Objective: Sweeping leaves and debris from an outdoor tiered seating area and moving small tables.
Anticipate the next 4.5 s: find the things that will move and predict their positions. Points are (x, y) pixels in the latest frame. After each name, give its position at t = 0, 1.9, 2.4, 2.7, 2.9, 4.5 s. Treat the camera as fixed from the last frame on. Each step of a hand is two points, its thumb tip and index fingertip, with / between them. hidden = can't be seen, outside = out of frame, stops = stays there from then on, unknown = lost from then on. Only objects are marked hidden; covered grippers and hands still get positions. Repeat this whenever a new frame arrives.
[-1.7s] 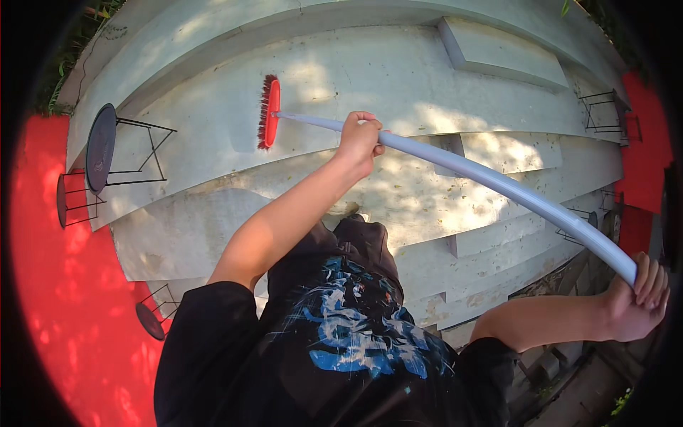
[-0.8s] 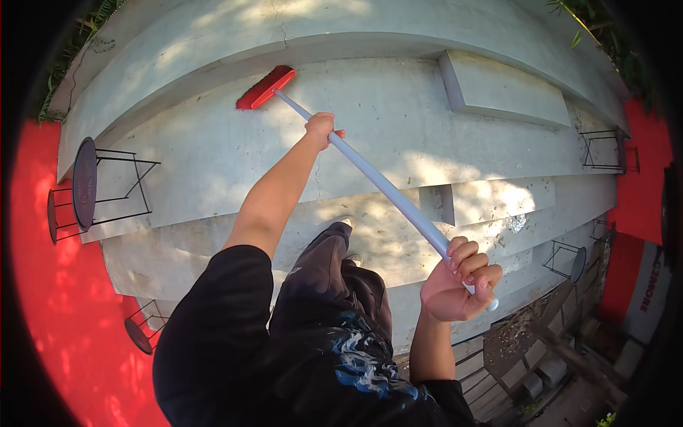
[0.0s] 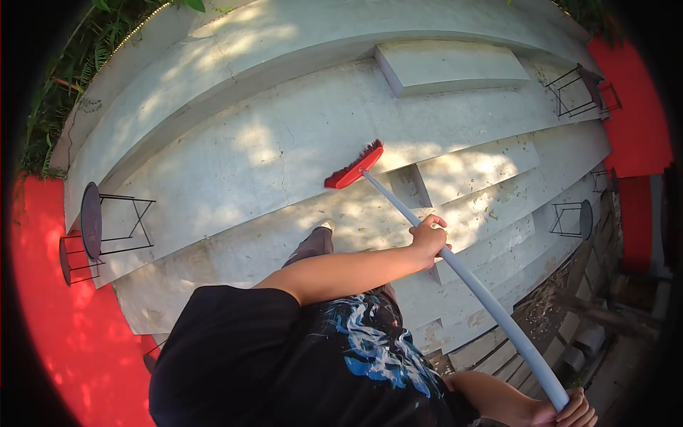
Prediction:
red broom with long gray handle: (422, 230) (359, 111) (458, 212) (447, 203) (398, 140) (543, 247)
left hand: (439, 238)/(445, 225) (339, 125)/(336, 118) (487, 228)/(485, 224) (485, 227)/(480, 222) (380, 155)/(379, 147) (510, 243)/(507, 238)

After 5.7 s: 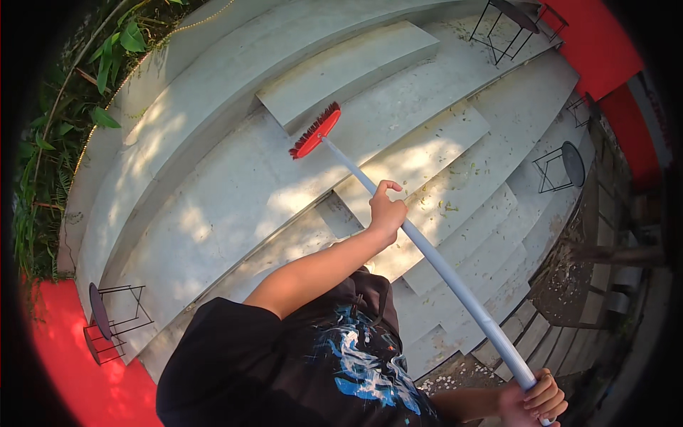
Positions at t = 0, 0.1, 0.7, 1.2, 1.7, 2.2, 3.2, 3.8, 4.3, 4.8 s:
red broom with long gray handle: (411, 230) (393, 200) (363, 105) (436, 206) (453, 131) (514, 202) (467, 206) (309, 293) (333, 275) (295, 290)
left hand: (400, 207)/(400, 191) (382, 179)/(381, 164) (354, 104)/(357, 96) (457, 240)/(455, 231) (426, 137)/(426, 130) (512, 219)/(509, 213) (493, 209)/(487, 210) (303, 294)/(299, 292) (369, 259)/(366, 253) (317, 267)/(302, 273)
right hand: outside/(546, 418) (554, 400)/(536, 394) (486, 199)/(459, 203) unknown

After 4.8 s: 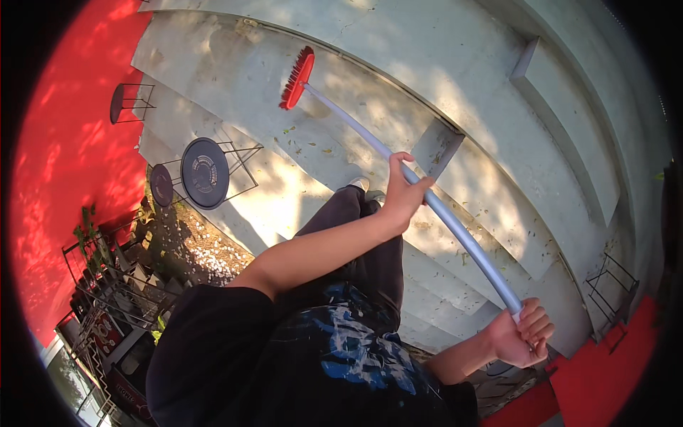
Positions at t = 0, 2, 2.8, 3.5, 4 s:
red broom with long gray handle: (406, 172) (337, 233) (391, 264) (374, 300) (379, 343)
left hand: (431, 181)/(414, 162) (363, 220)/(368, 214) (409, 228)/(418, 224) (394, 255)/(400, 247) (396, 332)/(400, 327)
right hand: (547, 340)/(533, 343) (323, 392)/(317, 389) (357, 373)/(351, 369) (360, 409)/(355, 405) outside

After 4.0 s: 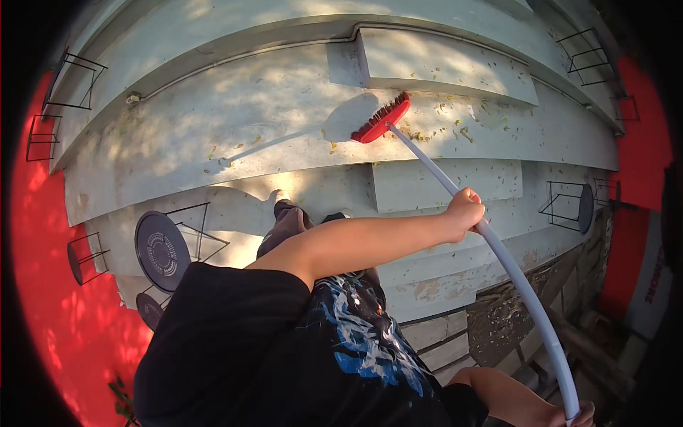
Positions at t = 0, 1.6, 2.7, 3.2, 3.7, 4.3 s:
red broom with long gray handle: (478, 221) (286, 101) (546, 184) (533, 170) (562, 200) (541, 98)
left hand: (480, 211)/(478, 202) (289, 117)/(275, 112) (541, 172)/(525, 156) (479, 145)/(479, 142) (543, 186)/(537, 173) (485, 82)/(481, 76)

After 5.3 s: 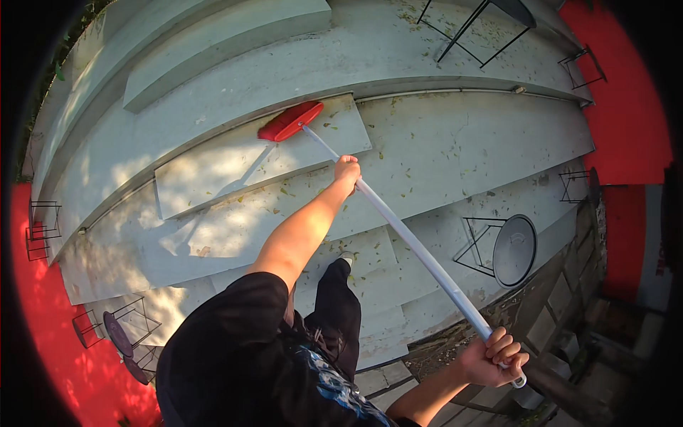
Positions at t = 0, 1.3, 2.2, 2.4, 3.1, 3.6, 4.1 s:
red broom with long gray handle: (368, 192) (423, 241) (401, 246) (317, 203) (346, 274) (289, 264) (344, 327)
left hand: (355, 169)/(356, 162) (420, 224)/(416, 215) (387, 229)/(384, 221) (288, 186)/(284, 178) (349, 251)/(343, 247) (284, 229)/(286, 225) (342, 295)/(334, 288)

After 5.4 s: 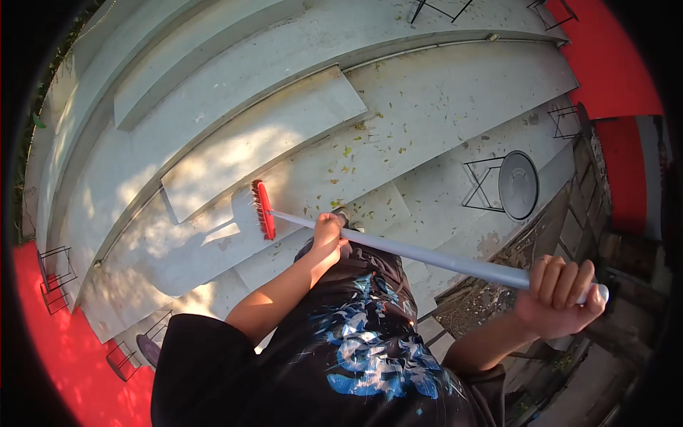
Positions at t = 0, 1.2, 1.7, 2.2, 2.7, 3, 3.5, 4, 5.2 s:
red broom with long gray handle: (363, 239) (470, 155) (522, 127) (476, 132) (467, 117) (496, 132) (478, 128) (492, 140) (519, 145)
left hand: (338, 223)/(335, 216) (434, 152)/(430, 143) (486, 125)/(480, 119) (439, 124)/(439, 122) (431, 113)/(431, 108) (475, 134)/(474, 130) (452, 131)/(452, 128) (467, 145)/(467, 142) (498, 151)/(498, 147)
right hand: (597, 286)/(573, 301) (622, 223)/(608, 220) (642, 215)/(635, 223) (569, 196)/(561, 202) (559, 195)/(550, 199) (599, 222)/(590, 227) (576, 215)/(568, 219) (592, 226)/(584, 232) (607, 227)/(601, 234)

